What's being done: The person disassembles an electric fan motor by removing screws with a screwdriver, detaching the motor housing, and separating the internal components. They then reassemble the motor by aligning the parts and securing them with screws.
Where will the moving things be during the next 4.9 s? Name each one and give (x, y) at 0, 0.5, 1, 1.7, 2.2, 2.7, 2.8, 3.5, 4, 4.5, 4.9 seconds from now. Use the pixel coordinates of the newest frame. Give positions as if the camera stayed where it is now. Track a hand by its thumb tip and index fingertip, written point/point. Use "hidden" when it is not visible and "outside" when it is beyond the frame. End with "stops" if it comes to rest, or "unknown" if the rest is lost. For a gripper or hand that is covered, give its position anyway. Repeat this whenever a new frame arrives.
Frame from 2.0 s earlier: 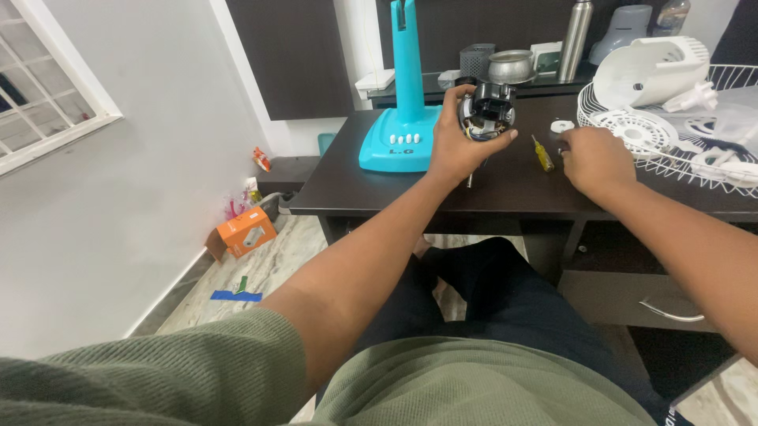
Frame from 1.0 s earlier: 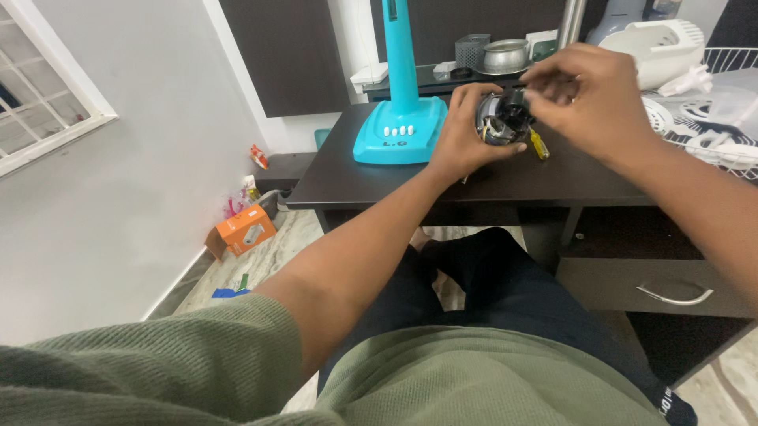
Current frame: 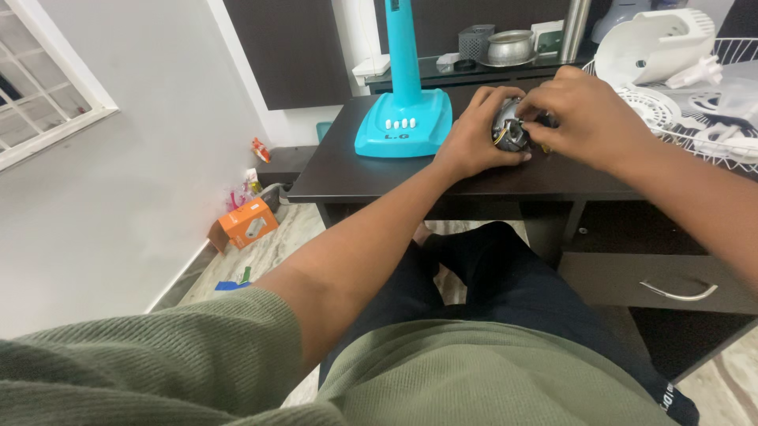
metal and black fan motor: (510, 125) (510, 126) (514, 123) (508, 93) (519, 100) (539, 110) (541, 108) (519, 88) (498, 84) (490, 88) (494, 91)
small metal screw: (519, 121) hidden hidden (521, 93) (541, 86) (560, 79) (566, 77) (547, 59) (519, 80) (506, 81) (506, 83)
left hand: (525, 161)/(520, 94) (526, 160)/(519, 94) (528, 156)/(519, 92) (541, 120)/(496, 68) (553, 130)/(516, 70) (556, 143)/(536, 78) (557, 142)/(539, 79) (554, 111)/(492, 68) (535, 98)/(475, 71) (528, 98)/(470, 74) (524, 122)/(477, 60)
right hand: (526, 133)/(523, 115) (527, 125)/(520, 106) (533, 120)/(529, 99) (525, 96)/(526, 81) (534, 100)/(537, 90) (566, 94)/(569, 79) (572, 80)/(575, 70) (551, 64)/(555, 48) (525, 81)/(522, 67) (512, 82)/(508, 70) (514, 86)/(510, 70)

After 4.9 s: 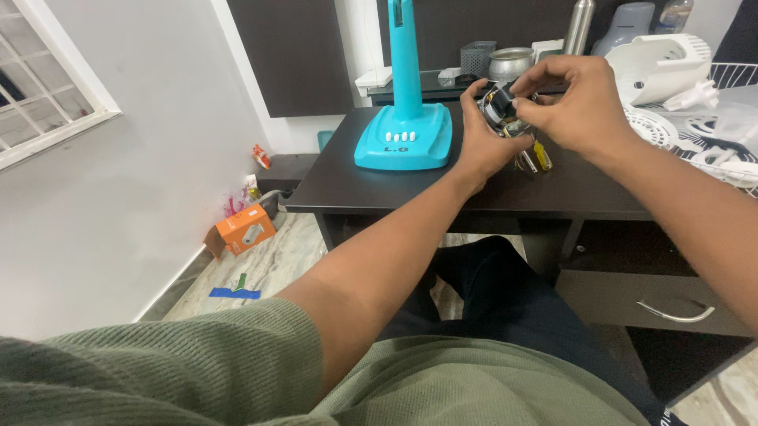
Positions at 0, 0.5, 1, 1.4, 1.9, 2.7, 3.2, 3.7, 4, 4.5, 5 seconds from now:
metal and black fan motor: (501, 110) (506, 112) (515, 113) (517, 115) (515, 114) (517, 112) (516, 111) (512, 107) (510, 105) (498, 98) (496, 100)
yellow-handled screwdriver: (541, 154) (541, 154) (541, 154) (541, 154) (541, 154) (541, 154) (541, 154) (541, 154) (541, 154) (547, 155) (561, 131)
small metal screw: (514, 103) (522, 105) (533, 112) (532, 125) (530, 125) (534, 116) (533, 118) hidden hidden hidden hidden
left hand: (530, 141)/(485, 79) (526, 145)/(501, 88) (535, 141)/(510, 94) (536, 142)/(508, 96) (535, 142)/(506, 97) (534, 142)/(508, 93) (535, 142)/(508, 95) (532, 136)/(498, 96) (530, 134)/(493, 95) (518, 123)/(474, 94) (517, 127)/(470, 97)
right hand: (522, 106)/(518, 90) (529, 104)/(527, 94) (543, 112)/(548, 109) (543, 121)/(547, 117) (539, 130)/(537, 117) (544, 117)/(548, 116) (540, 123)/(544, 118) (547, 132)/(537, 125) (565, 118)/(552, 116) (542, 168)/(554, 160) (576, 137)/(566, 125)

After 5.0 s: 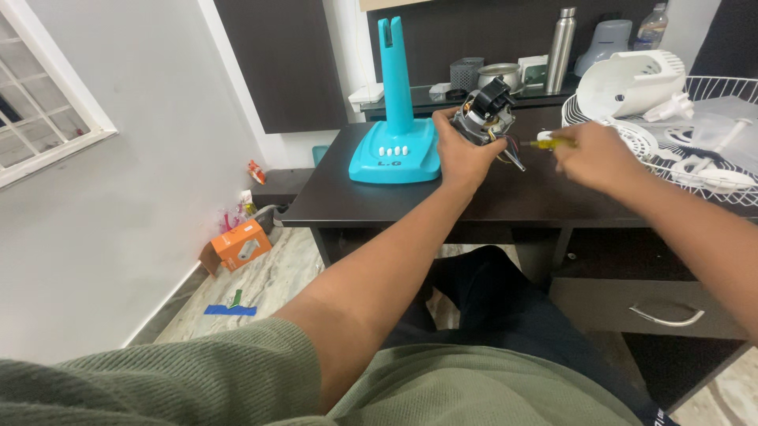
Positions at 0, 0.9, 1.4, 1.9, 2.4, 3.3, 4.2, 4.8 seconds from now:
yellow-handled screwdriver: (547, 143) (538, 91) (531, 91) (534, 94) (535, 99) (535, 102) (536, 104) (532, 108)
right hand: (563, 149)/(553, 137) (539, 98)/(535, 83) (539, 94)/(531, 83) (534, 98)/(534, 86) (545, 107)/(545, 82) (546, 115)/(553, 91) (552, 117)/(550, 89) (538, 107)/(557, 88)

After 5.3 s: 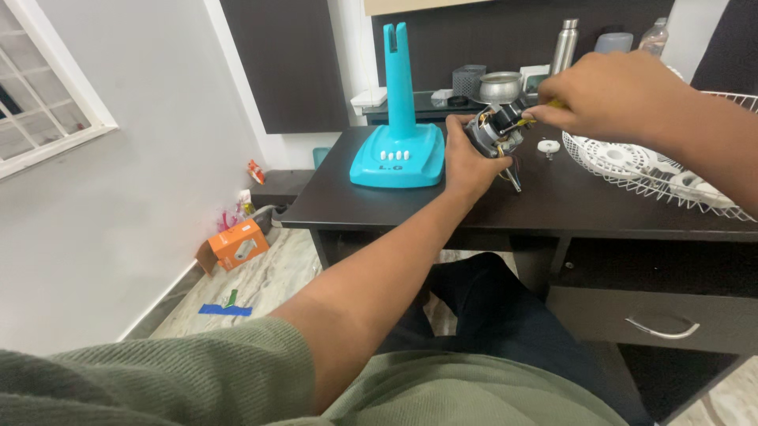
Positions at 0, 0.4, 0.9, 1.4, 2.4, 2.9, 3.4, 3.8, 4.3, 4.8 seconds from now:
left hand: (510, 158)/(472, 121) (510, 158)/(472, 124) (510, 160)/(473, 124) (511, 159)/(473, 123) (508, 159)/(471, 123) (508, 162)/(483, 112) stops
right hand: (543, 116)/(563, 106) (533, 120)/(560, 106) (535, 120)/(556, 102) (538, 129)/(548, 99) (534, 132)/(537, 104) (530, 128)/(524, 103) (525, 127)/(527, 112) (523, 135)/(548, 127) (530, 127)/(537, 104) (529, 137)/(526, 108)

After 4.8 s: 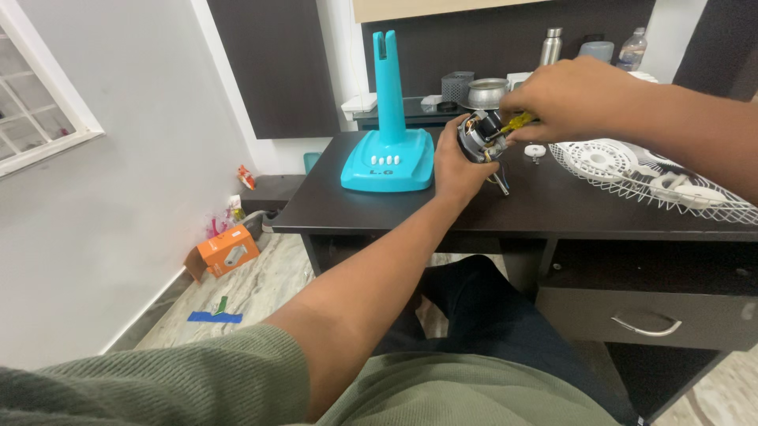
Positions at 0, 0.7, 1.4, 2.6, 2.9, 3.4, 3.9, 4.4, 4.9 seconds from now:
yellow-handled screwdriver: (515, 123) (509, 122) (510, 127) (503, 134) (504, 133) (493, 140) (504, 138) (515, 135) (517, 143)
right hand: (516, 143)/(514, 115) (514, 135)/(511, 117) (515, 142)/(506, 125) (501, 148)/(502, 130) (498, 147)/(512, 136) (501, 153)/(514, 142) (498, 151)/(506, 137) (501, 145)/(510, 134) (494, 140)/(512, 135)

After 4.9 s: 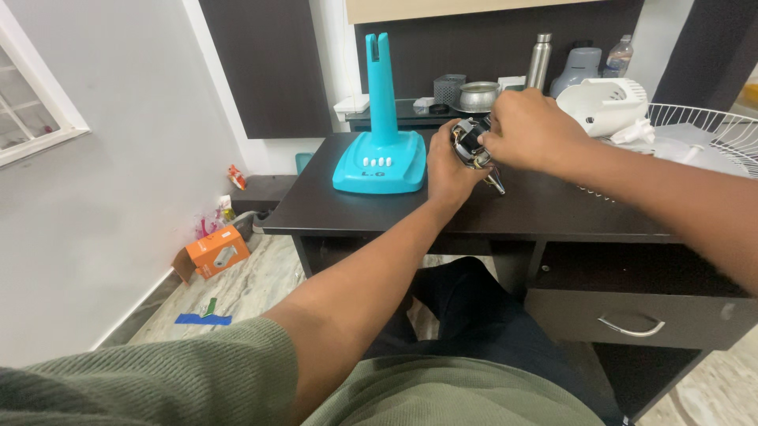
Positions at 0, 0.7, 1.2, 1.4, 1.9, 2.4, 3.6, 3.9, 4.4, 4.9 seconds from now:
metal and black fan motor: (471, 142) (475, 141) (473, 140) (475, 141) (472, 144) (468, 151) (474, 163) (474, 165) stops
yellow-handled screwdriver: (508, 146) (511, 158) (539, 190) (524, 186) (527, 183) stops
left hand: (492, 167)/(462, 121) (492, 165)/(461, 120) (493, 165)/(455, 118) (494, 168)/(458, 117) (493, 174)/(453, 132) (494, 177)/(462, 140) (487, 194)/(457, 133) (489, 194)/(467, 126) (431, 154)/(419, 130) (422, 170)/(415, 149)
right hand: (486, 143)/(503, 138) (493, 158)/(506, 158) (534, 196)/(538, 183) (518, 198)/(520, 188) (519, 193)/(520, 184) (522, 196)/(522, 185) (529, 195)/(529, 177) (527, 196)/(530, 174) (537, 164)/(537, 138) (552, 140)/(551, 132)

